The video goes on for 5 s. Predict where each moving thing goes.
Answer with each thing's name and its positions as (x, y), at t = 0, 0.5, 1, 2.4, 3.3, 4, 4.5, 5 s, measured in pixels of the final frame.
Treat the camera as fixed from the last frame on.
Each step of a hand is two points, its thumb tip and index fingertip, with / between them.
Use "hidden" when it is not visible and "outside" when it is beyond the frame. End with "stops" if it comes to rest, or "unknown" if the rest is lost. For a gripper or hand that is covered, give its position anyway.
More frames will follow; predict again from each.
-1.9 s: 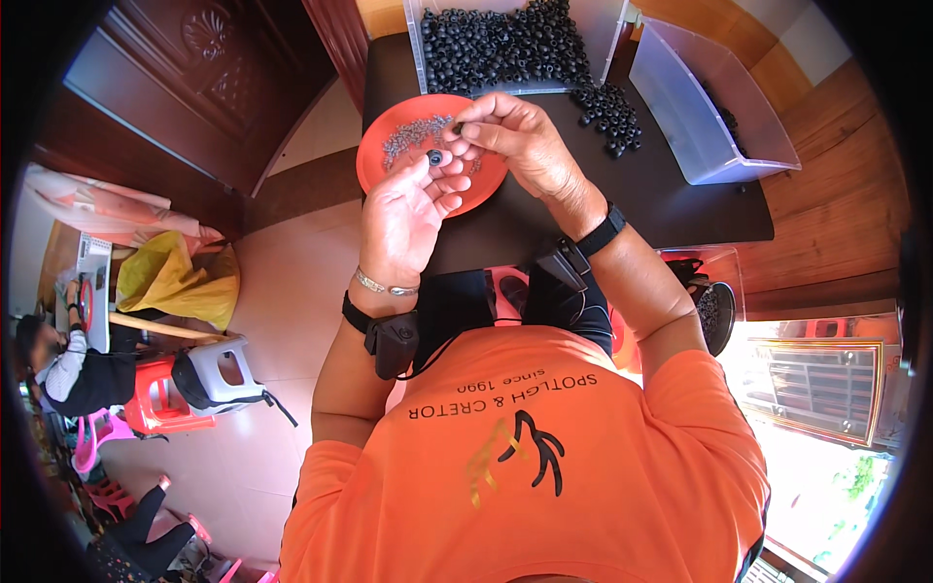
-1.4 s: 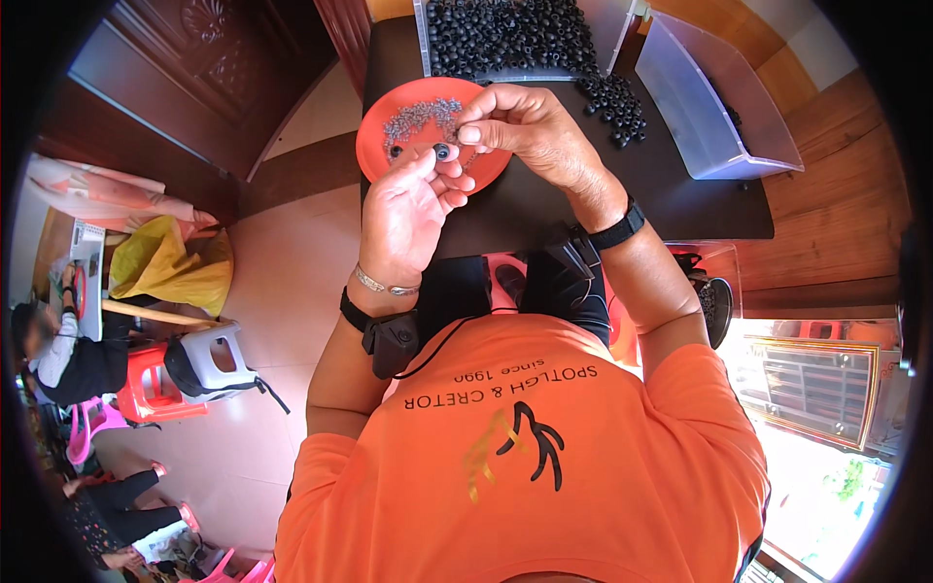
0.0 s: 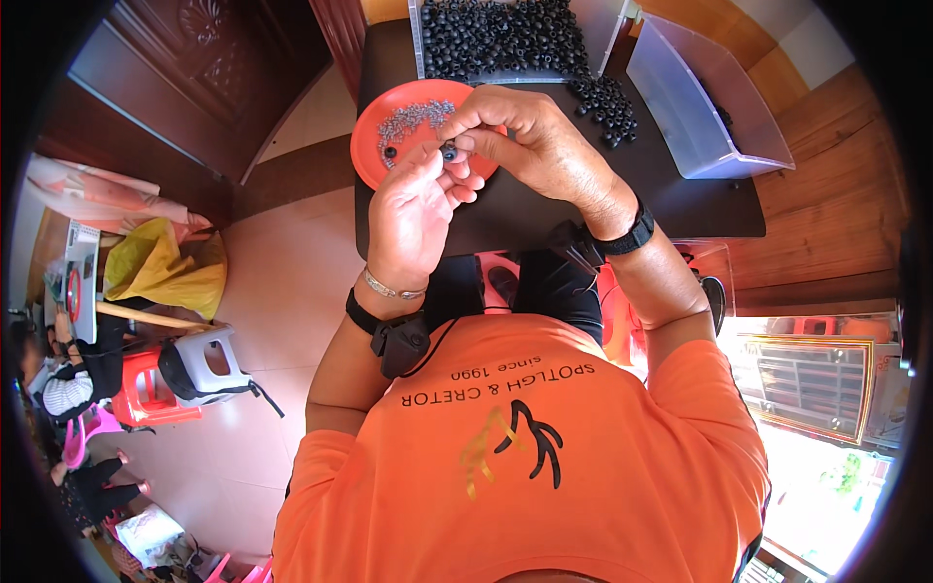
black plastic bead shell: (449, 152) (451, 156) (457, 158) (465, 162) (475, 156) (480, 167) (483, 167) hidden
left hand: (425, 151)/(450, 150) (427, 155)/(451, 154) (432, 156)/(460, 152) (442, 158)/(469, 150) (452, 149)/(480, 139) (456, 162)/(485, 149) (464, 160)/(488, 158) (447, 162)/(478, 161)
right hand: (462, 140)/(450, 134) (467, 151)/(451, 141) (472, 157)/(456, 142) (477, 171)/(468, 144) (482, 173)/(477, 138) (487, 182)/(486, 151) (490, 180)/(486, 150) (575, 111)/(582, 92)

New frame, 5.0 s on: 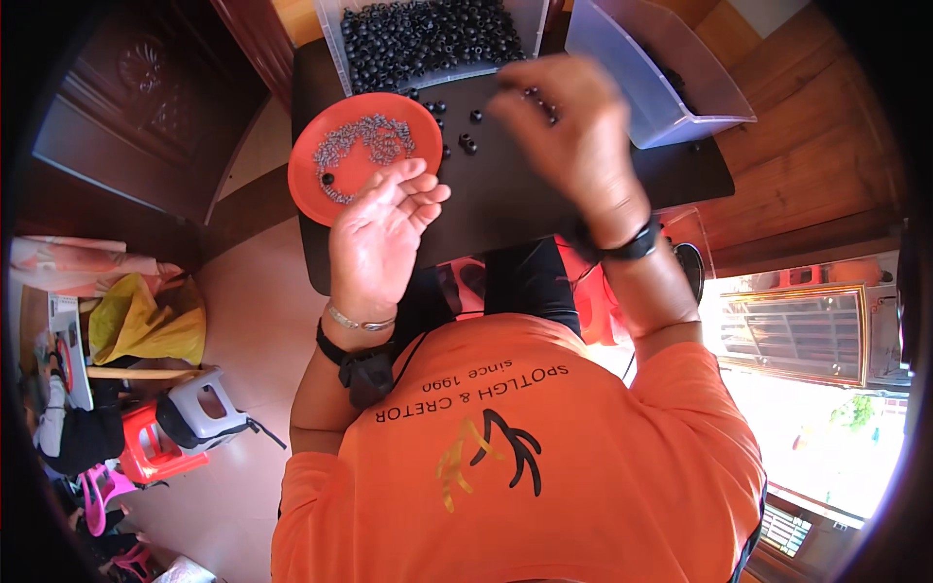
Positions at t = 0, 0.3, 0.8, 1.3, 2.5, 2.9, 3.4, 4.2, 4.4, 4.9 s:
black plastic bead shell: (328, 179) (328, 179) (336, 177) (345, 176) (375, 204) (310, 216) (277, 217) (281, 211) (326, 186) (387, 186)
tiny metal spring: hidden hidden hidden hidden hidden hidden hidden (390, 139) (369, 150) (383, 180)
left hand: (384, 178)/(415, 171) (296, 194)/(318, 187) (266, 226)/(280, 215) (302, 205)/(325, 198) (355, 209)/(378, 198) (297, 221)/(316, 212) (266, 226)/(279, 211) (273, 217)/(285, 205) (308, 196)/(329, 184) (371, 191)/(389, 186)
right hand: (511, 101)/(516, 80) (655, 24)/(655, 4) (336, 169)/(325, 160) (356, 180)/(332, 158) (397, 200)/(382, 183) (393, 140)/(386, 133) (401, 138)/(395, 134) (396, 140)/(388, 139) (377, 140)/(367, 142) (394, 179)/(388, 172)

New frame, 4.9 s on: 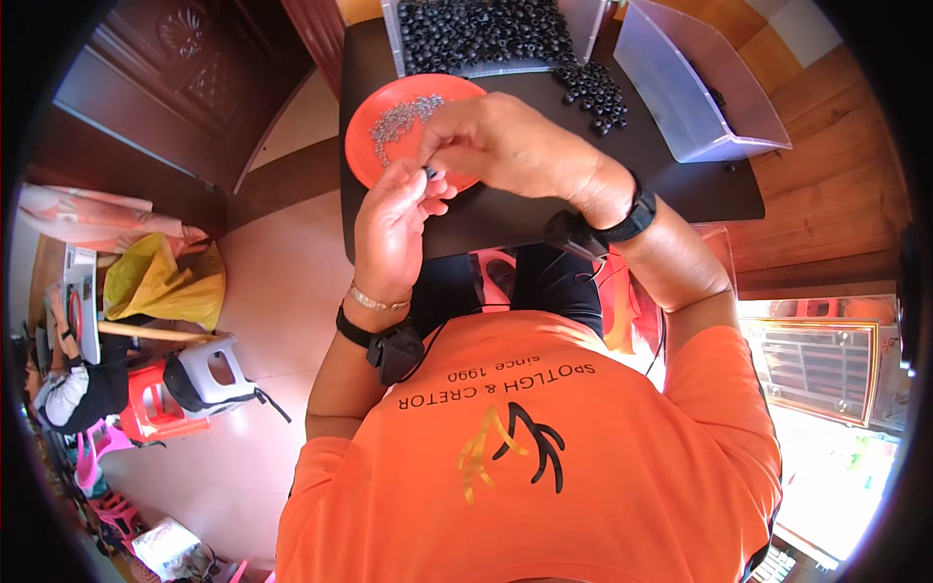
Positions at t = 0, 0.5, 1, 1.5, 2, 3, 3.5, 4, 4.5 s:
black plastic bead shell: (430, 172) (412, 182) (405, 170) (399, 176) (400, 178) (442, 164) (446, 169) (453, 172) (461, 177)
left hand: (414, 175)/(432, 172) (398, 180)/(421, 177) (388, 173)/(412, 173) (384, 179)/(407, 178) (383, 180)/(407, 180) (421, 167)/(447, 160) (421, 164)/(449, 156) (429, 168)/(458, 158) (441, 167)/(463, 160)
right hand: (440, 165)/(434, 157) (421, 176)/(426, 179) (507, 58)/(506, 51) (536, 59)/(534, 57) (533, 58)/(526, 51) (465, 154)/(452, 145) (460, 186)/(455, 149) (462, 189)/(460, 155) (474, 183)/(464, 166)

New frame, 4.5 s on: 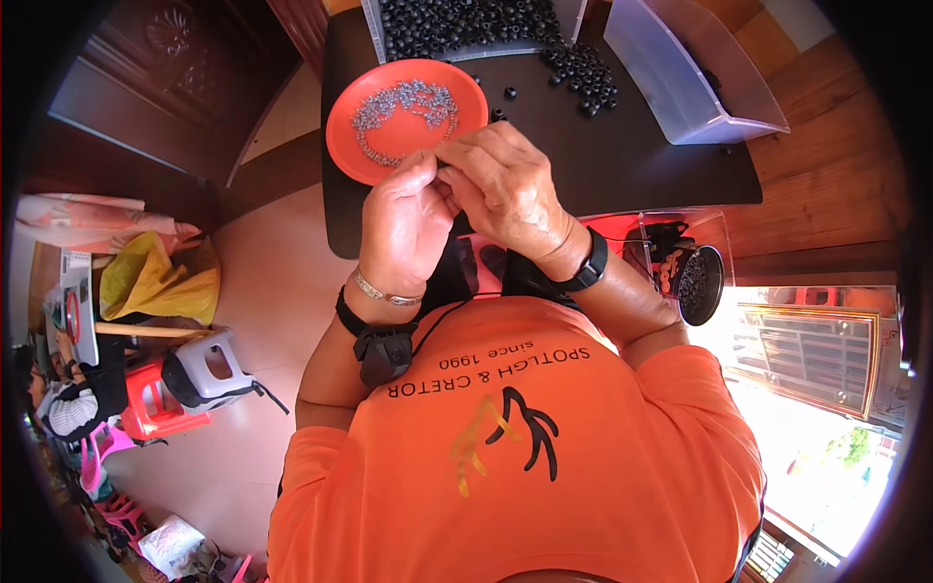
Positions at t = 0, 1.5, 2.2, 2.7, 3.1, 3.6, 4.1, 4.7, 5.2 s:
black plastic bead shell: (510, 92) (451, 134) (430, 171) (421, 191) (363, 182) (359, 183) (358, 189) (369, 185) (385, 165)
left hand: (420, 154)/(442, 146) (407, 154)/(443, 157) (402, 167)/(430, 160) (398, 185)/(427, 178) (345, 189)/(369, 183) (342, 187)/(362, 185) (341, 197)/(362, 191) (351, 190)/(373, 186) (366, 170)/(391, 166)
right hand: (454, 169)/(443, 152) (462, 141)/(447, 124) (437, 188)/(424, 163) (428, 203)/(413, 182) (430, 93)/(419, 84) (446, 100)/(435, 97) (435, 132)/(433, 127) (437, 132)/(436, 126) (424, 95)/(415, 100)

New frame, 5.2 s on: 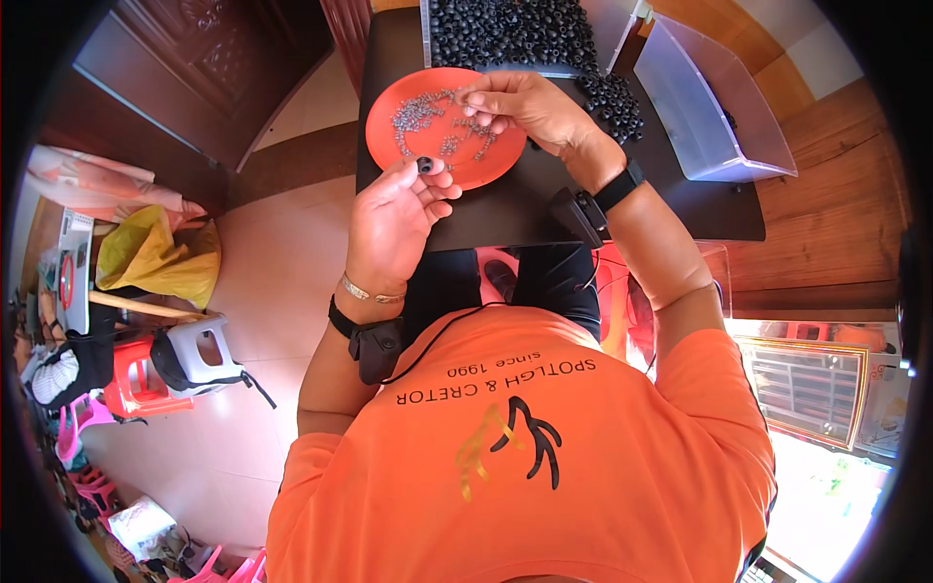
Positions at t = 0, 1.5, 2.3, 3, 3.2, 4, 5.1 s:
black plastic bead shell: (424, 165) (401, 172) (391, 177) (392, 177) (404, 169) (446, 158) (449, 158)
small black plastic insert: hidden hidden hidden hidden (536, 71) (477, 129) (450, 151)
left hand: (407, 166)/(433, 166) (385, 172)/(410, 175) (379, 177)/(399, 180) (379, 178)/(399, 180) (389, 171)/(412, 173) (421, 155)/(455, 163) (437, 153)/(464, 153)
right hand: (470, 102)/(459, 106) (555, 79)/(550, 68) (579, 75)/(572, 68) (562, 75)/(550, 68) (544, 71)/(531, 68) (490, 118)/(473, 117) (462, 160)/(459, 152)

